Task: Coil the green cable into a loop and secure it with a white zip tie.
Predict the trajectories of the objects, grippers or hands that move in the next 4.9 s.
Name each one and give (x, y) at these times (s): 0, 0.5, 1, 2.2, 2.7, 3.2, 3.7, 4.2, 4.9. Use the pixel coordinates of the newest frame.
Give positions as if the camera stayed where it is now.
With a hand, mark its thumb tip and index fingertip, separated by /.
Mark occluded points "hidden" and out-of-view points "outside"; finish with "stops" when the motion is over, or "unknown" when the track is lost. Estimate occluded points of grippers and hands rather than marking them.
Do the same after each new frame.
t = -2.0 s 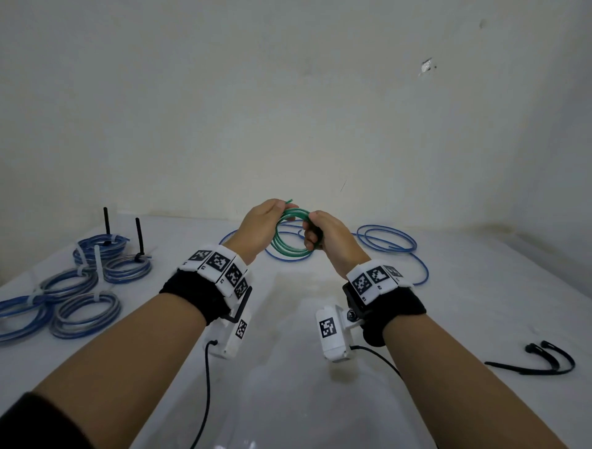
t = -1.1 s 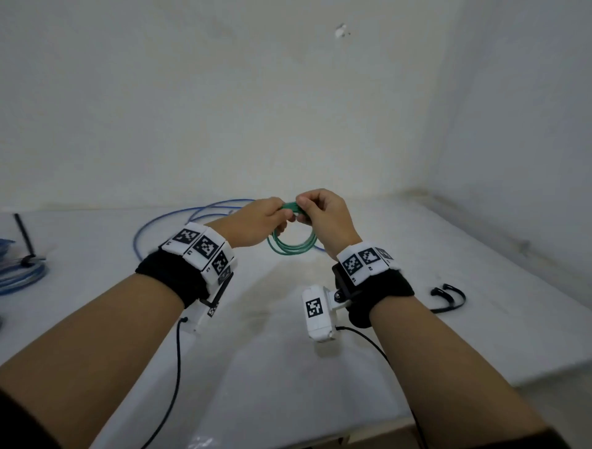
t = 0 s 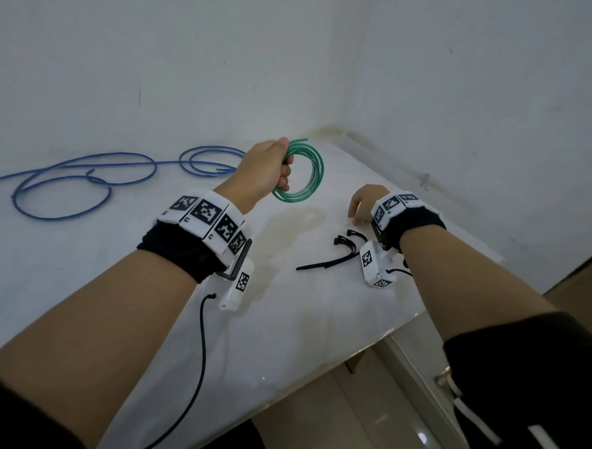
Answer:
green cable: (299, 171) (255, 159) (68, 152) outside outside outside outside outside outside
white zip tie: hidden hidden (159, 149) (13, 143) outside outside outside outside outside
left hand: (285, 140)/(291, 160) (235, 130)/(245, 150) (21, 112)/(47, 138) outside outside outside outside outside outside
right hand: (358, 223)/(353, 218) (323, 147)/(326, 142) (159, 138)/(157, 132) (6, 185)/outside outside outside outside outside outside

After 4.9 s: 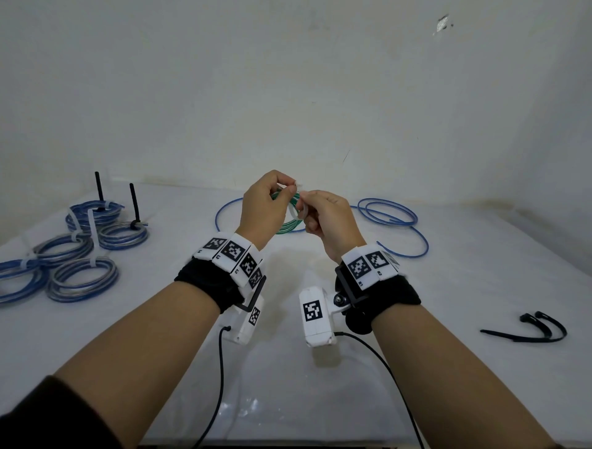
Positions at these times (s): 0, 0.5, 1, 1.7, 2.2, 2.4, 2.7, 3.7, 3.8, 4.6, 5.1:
green cable: (289, 213) (291, 211) (296, 203) (304, 225) (308, 230) (310, 234) (306, 230) (307, 227) (305, 227) (299, 220) (281, 204)
white zip tie: (301, 196) (302, 190) (304, 192) (319, 199) (320, 202) (322, 203) (314, 200) (314, 195) (314, 195) (306, 191) (277, 180)
left hand: (291, 185)/(295, 185) (293, 184)/(297, 186) (294, 187)/(299, 189) (309, 198)/(310, 203) (312, 197)/(318, 201) (313, 197)/(318, 202) (304, 191)/(310, 195) (311, 193)/(313, 195) (311, 195)/(312, 196) (301, 191)/(302, 188) (272, 173)/(275, 173)
right hand: (304, 198)/(301, 210) (309, 195)/(307, 207) (308, 183)/(310, 191) (333, 179)/(331, 184) (327, 185)/(328, 189) (330, 183)/(330, 190) (316, 188)/(315, 194) (313, 188)/(312, 196) (314, 187)/(314, 193) (303, 185)/(305, 193) (300, 180)/(288, 192)

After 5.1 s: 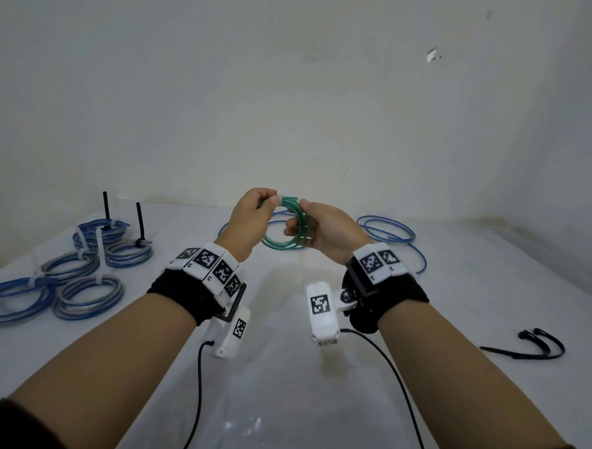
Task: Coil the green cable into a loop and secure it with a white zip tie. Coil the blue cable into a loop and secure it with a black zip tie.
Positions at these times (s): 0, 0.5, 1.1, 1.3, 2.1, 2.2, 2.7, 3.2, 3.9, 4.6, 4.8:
green cable: (284, 223) (249, 229) (143, 242) (103, 252) (92, 274) (91, 276) (84, 289) stops
white zip tie: (279, 200) (221, 207) (145, 216) (108, 228) (103, 241) (103, 243) (100, 251) stops
blue cable: (282, 231) (282, 231) (282, 231) (282, 231) (282, 231) (282, 231) (282, 231) (282, 204) (277, 199) (297, 194) (294, 189)
left hand: (275, 194)/(278, 194) (239, 199)/(241, 206) (126, 216)/(135, 219) (92, 236)/(97, 236) (139, 219)/(141, 221) (174, 217)/(177, 219) (260, 217)/(260, 220) (280, 226)/(279, 215) (266, 237)/(270, 239) (288, 177)/(303, 187) (281, 171)/(298, 168)
right hand: (302, 200)/(290, 212) (243, 216)/(238, 216) (155, 221)/(150, 242) (117, 240)/(115, 253) (168, 249)/(171, 259) (212, 243)/(216, 252) (299, 256)/(298, 253) (287, 190)/(289, 184) (297, 186)/(285, 171) (301, 185)/(291, 181) (296, 196)/(292, 185)

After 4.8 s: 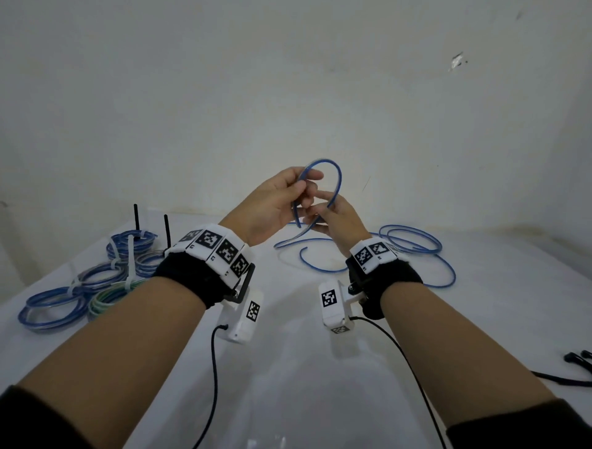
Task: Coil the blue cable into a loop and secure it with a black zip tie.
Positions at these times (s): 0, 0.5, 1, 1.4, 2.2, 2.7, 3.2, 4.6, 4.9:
blue cable: (317, 202) (279, 202) (259, 228) (287, 245) (275, 220) (249, 222) (296, 247) (297, 234) (303, 246)
left hand: (304, 184)/(322, 181) (282, 154)/(295, 151) (263, 216)/(268, 222) (283, 207)/(286, 226) (285, 212)/(288, 219) (257, 218)/(253, 221) (293, 231)/(295, 258) (297, 223)/(296, 234) (296, 220)/(305, 241)
right hand: (319, 207)/(313, 197) (273, 252)/(269, 246) (281, 239)/(273, 233) (303, 216)/(303, 215) (296, 249)/(292, 235) (303, 257)/(294, 258) (335, 223)/(328, 226) (313, 222)/(302, 223) (321, 216)/(330, 228)

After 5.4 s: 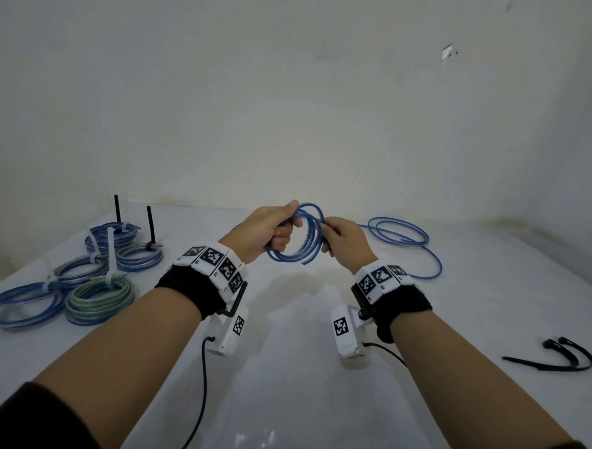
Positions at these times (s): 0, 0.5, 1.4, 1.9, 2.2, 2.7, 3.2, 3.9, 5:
blue cable: (297, 233) (295, 217) (308, 238) (310, 231) (311, 235) (331, 197) (309, 217) (313, 215) (302, 234)
left hand: (296, 200)/(298, 224) (275, 188)/(286, 204) (300, 203)/(307, 225) (303, 202)/(303, 222) (305, 205)/(310, 224) (287, 207)/(298, 212) (278, 196)/(290, 190) (273, 205)/(286, 200) (289, 195)/(302, 191)
right hand: (321, 225)/(312, 231) (319, 231)/(317, 223) (318, 210)/(307, 211) (327, 207)/(319, 216) (321, 205)/(320, 222) (354, 191)/(346, 202) (334, 199)/(324, 214) (332, 206)/(320, 204) (315, 220)/(296, 210)

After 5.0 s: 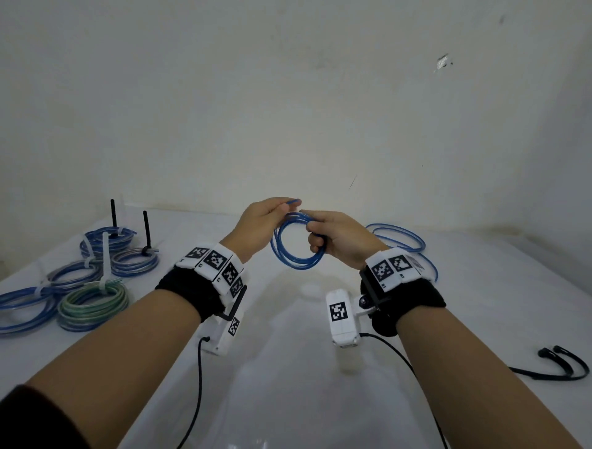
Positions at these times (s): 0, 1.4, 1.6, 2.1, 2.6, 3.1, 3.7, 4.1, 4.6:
blue cable: (298, 241) (350, 253) (350, 258) (347, 268) (344, 268) (357, 264) (418, 274) (496, 291) (552, 286)
left hand: (285, 202)/(298, 197) (341, 222)/(351, 213) (346, 226)/(356, 218) (349, 236)/(361, 231) (343, 229)/(356, 235) (354, 234)/(367, 233) (424, 237)/(420, 253) (489, 251)/(499, 276) (537, 246)/(553, 270)
right hand: (310, 227)/(292, 217) (370, 235)/(356, 229) (370, 238)/(356, 231) (358, 235)/(355, 233) (355, 239)/(349, 237) (366, 237)/(367, 237) (432, 241)/(438, 245) (506, 258)/(514, 262) (581, 266)/(550, 265)

